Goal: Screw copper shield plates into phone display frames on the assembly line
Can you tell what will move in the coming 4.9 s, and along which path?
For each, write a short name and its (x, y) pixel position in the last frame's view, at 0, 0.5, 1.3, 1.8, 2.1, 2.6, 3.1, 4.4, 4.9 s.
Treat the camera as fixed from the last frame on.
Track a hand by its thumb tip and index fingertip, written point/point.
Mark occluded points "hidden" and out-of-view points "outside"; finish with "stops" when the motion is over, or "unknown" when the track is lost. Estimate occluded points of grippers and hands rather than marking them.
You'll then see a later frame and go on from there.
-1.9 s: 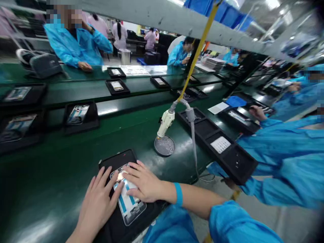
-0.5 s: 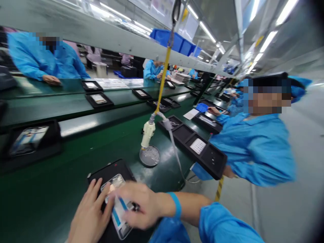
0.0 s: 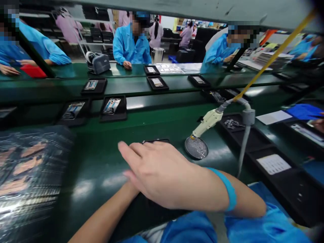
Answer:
cream electric screwdriver: (208, 122) (208, 122) (211, 123) (211, 125) (210, 125) (210, 125) (185, 132) (207, 128) (203, 130)
black tray with phone display frame: (170, 170) (170, 170) (170, 170) (170, 170) (170, 170) (170, 170) (170, 170) (168, 163) (128, 109)
right hand: (130, 173)/(121, 149) (149, 145)/(146, 132) (201, 119)/(204, 114) (200, 123)/(204, 119) (200, 123)/(204, 119) (198, 124)/(202, 119) (181, 131)/(183, 125) (204, 127)/(206, 121) (190, 129)/(193, 125)

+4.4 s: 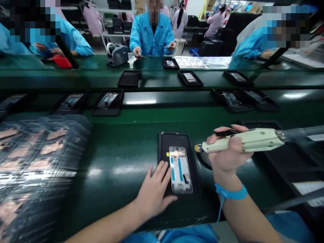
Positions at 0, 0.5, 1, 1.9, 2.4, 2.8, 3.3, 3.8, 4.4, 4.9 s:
cream electric screwdriver: (243, 142) (238, 141) (248, 142) (284, 195) stops
black tray with phone display frame: (179, 169) (140, 104) stops
black tray with phone display frame: (108, 102) (108, 102) (122, 101) (175, 184) (175, 188) stops
copper shield plate: hidden hidden hidden hidden hidden (2, 139) (157, 150) (173, 144) (169, 153) (169, 164)
left hand: (176, 198)/(173, 168) (128, 114)/(123, 108) (120, 115)/(118, 115) (146, 231)/(148, 205) outside outside/(11, 137) (154, 161)/(161, 142) (167, 157)/(167, 155) (166, 177)/(168, 170) (164, 185)/(169, 174)
right hand: (231, 136)/(233, 129) (209, 135)/(214, 131) (205, 134)/(208, 130) (171, 151)/(170, 144) (163, 160)/(160, 152) (163, 157)/(160, 152) (186, 157)/(173, 141) (179, 144)/(177, 145) (177, 154)/(174, 154) (175, 163)/(169, 163)

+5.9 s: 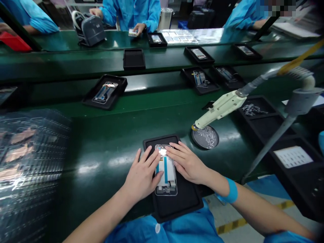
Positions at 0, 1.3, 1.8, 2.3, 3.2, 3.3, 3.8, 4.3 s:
cream electric screwdriver: (220, 109) (225, 103) (223, 112) (222, 112) (201, 131) (198, 132) (197, 132) (194, 133)
copper shield plate: (164, 152) (172, 146) (172, 146) (172, 146) hidden hidden hidden hidden
left hand: (162, 171)/(161, 155) (169, 155)/(167, 141) (170, 154)/(169, 142) (170, 155)/(169, 142) (174, 160)/(177, 148) stops
right hand: (175, 162)/(163, 153) (217, 101)/(230, 91) (212, 105)/(216, 102) (210, 107)/(214, 104) (176, 131)/(180, 123) (176, 131)/(179, 123) (173, 132)/(176, 125) (169, 133)/(173, 126)

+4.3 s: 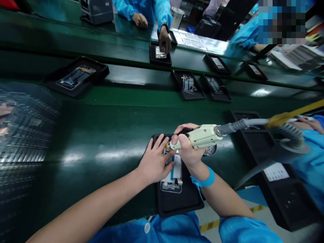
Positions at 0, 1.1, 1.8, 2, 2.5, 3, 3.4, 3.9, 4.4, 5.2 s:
cream electric screwdriver: (196, 138) (240, 133) (242, 130) (248, 125) (241, 118) stops
black tray with phone display frame: (175, 173) (136, 76) (120, 78) stops
black tray with phone display frame: (188, 84) (188, 84) (181, 97) (170, 136) (168, 179) (159, 174) stops
copper shield plate: hidden hidden hidden hidden hidden hidden outside outside (181, 138) (157, 149)
left hand: (173, 164)/(176, 153) (145, 98)/(147, 93) (166, 115)/(166, 113) (149, 166)/(152, 163) (141, 226)/(145, 216) unknown
right hand: (179, 135)/(184, 128) (222, 124)/(223, 122) (225, 124)/(225, 121) (234, 129)/(249, 121) (167, 149)/(166, 150) (155, 150)/(155, 149) (156, 147)/(155, 147) (155, 147)/(153, 146) (207, 156)/(173, 143) (166, 150)/(163, 150)

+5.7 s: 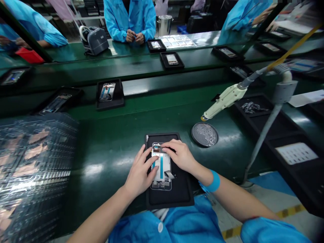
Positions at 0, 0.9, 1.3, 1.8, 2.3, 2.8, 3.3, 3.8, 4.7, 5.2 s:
cream electric screwdriver: (225, 101) (225, 101) (225, 101) (225, 101) (225, 101) (223, 104) (226, 107) (224, 107) (234, 109) (186, 127)
copper shield plate: (160, 149) (160, 148) (160, 148) (160, 149) (159, 150) (174, 144) (174, 144) (174, 144) (174, 144) hidden
left hand: (155, 166)/(158, 158) (157, 167)/(159, 150) (158, 167)/(159, 151) (157, 167)/(158, 151) (156, 167)/(158, 151) (171, 154)/(169, 140) (174, 155)/(172, 140) (176, 158)/(176, 144) (176, 159)/(177, 144) (178, 160)/(178, 146)
right hand: (164, 147)/(160, 147) (167, 158)/(156, 150) (167, 161)/(156, 150) (166, 152)/(156, 143) (164, 155)/(156, 147) (210, 103)/(233, 88) (210, 105)/(216, 100) (209, 105)/(214, 101) (215, 106)/(220, 101) (173, 128)/(176, 120)

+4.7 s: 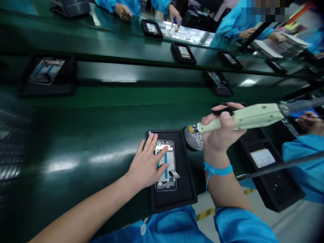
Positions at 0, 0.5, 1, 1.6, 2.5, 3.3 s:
cream electric screwdriver: (242, 118) (177, 135) (173, 136) (211, 135) hidden (237, 122)
black tray with phone display frame: (169, 168) (169, 168) (169, 168) (170, 172) (133, 78) (179, 60)
left hand: (166, 164)/(168, 147) (168, 165)/(168, 149) (168, 165)/(168, 148) (173, 187)/(172, 160) (136, 111)/(134, 105) (203, 97)/(200, 93)
right hand: (220, 112)/(225, 107) (171, 132)/(176, 122) (168, 134)/(173, 125) (194, 129)/(200, 118) unknown

